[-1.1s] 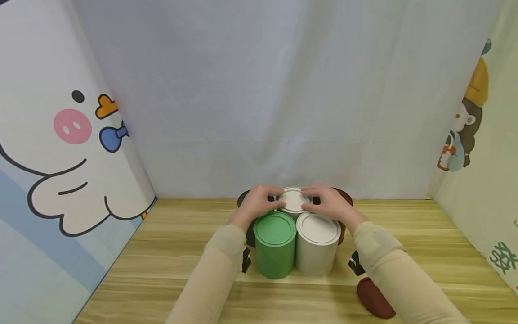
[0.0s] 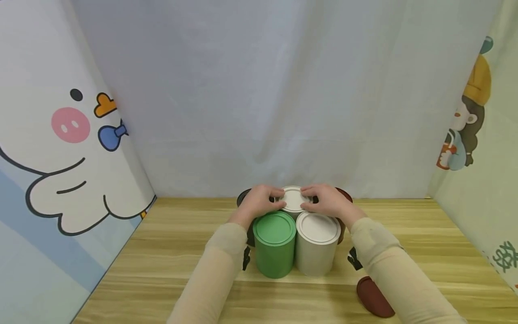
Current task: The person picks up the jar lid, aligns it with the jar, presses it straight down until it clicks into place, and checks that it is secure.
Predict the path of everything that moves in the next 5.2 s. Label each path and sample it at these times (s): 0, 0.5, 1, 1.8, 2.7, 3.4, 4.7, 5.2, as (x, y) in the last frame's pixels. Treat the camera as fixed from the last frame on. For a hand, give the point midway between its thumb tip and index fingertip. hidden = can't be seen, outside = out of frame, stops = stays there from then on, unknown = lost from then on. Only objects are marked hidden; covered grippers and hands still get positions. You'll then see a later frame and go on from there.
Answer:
left hand: (281, 196) (282, 196) (281, 196) (281, 196) (283, 199) (295, 214) (334, 259) (342, 277)

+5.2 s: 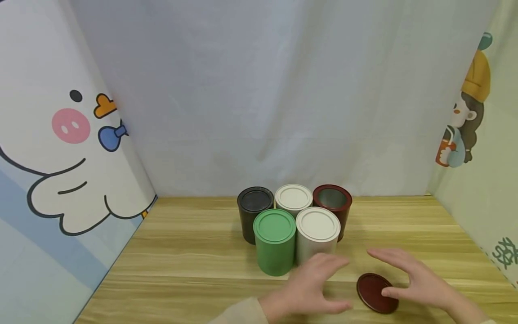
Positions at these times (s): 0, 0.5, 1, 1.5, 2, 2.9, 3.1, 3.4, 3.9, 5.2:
dark red jar lid: (377, 293) (377, 293) (377, 293) (375, 294) (362, 296) (353, 300) (353, 300) (354, 300) (355, 293) (366, 259)
left hand: (342, 275) (343, 284) (343, 284) (342, 287) (339, 291) (338, 292) (338, 292) (339, 292) (340, 285) (348, 251)
right hand: (364, 266) (369, 281) (369, 283) (366, 284) (354, 288) (345, 291) (344, 291) (345, 290) (347, 285) (359, 255)

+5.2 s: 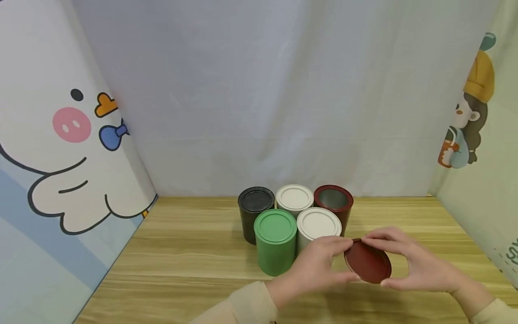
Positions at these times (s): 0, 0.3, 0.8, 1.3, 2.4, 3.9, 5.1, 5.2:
dark red jar lid: (367, 261) (365, 246) (352, 229) (343, 209) (335, 196) stops
left hand: (349, 253) (346, 240) (333, 223) (325, 205) (320, 195) (313, 200) stops
right hand: (360, 257) (358, 244) (346, 225) (338, 207) (331, 195) stops

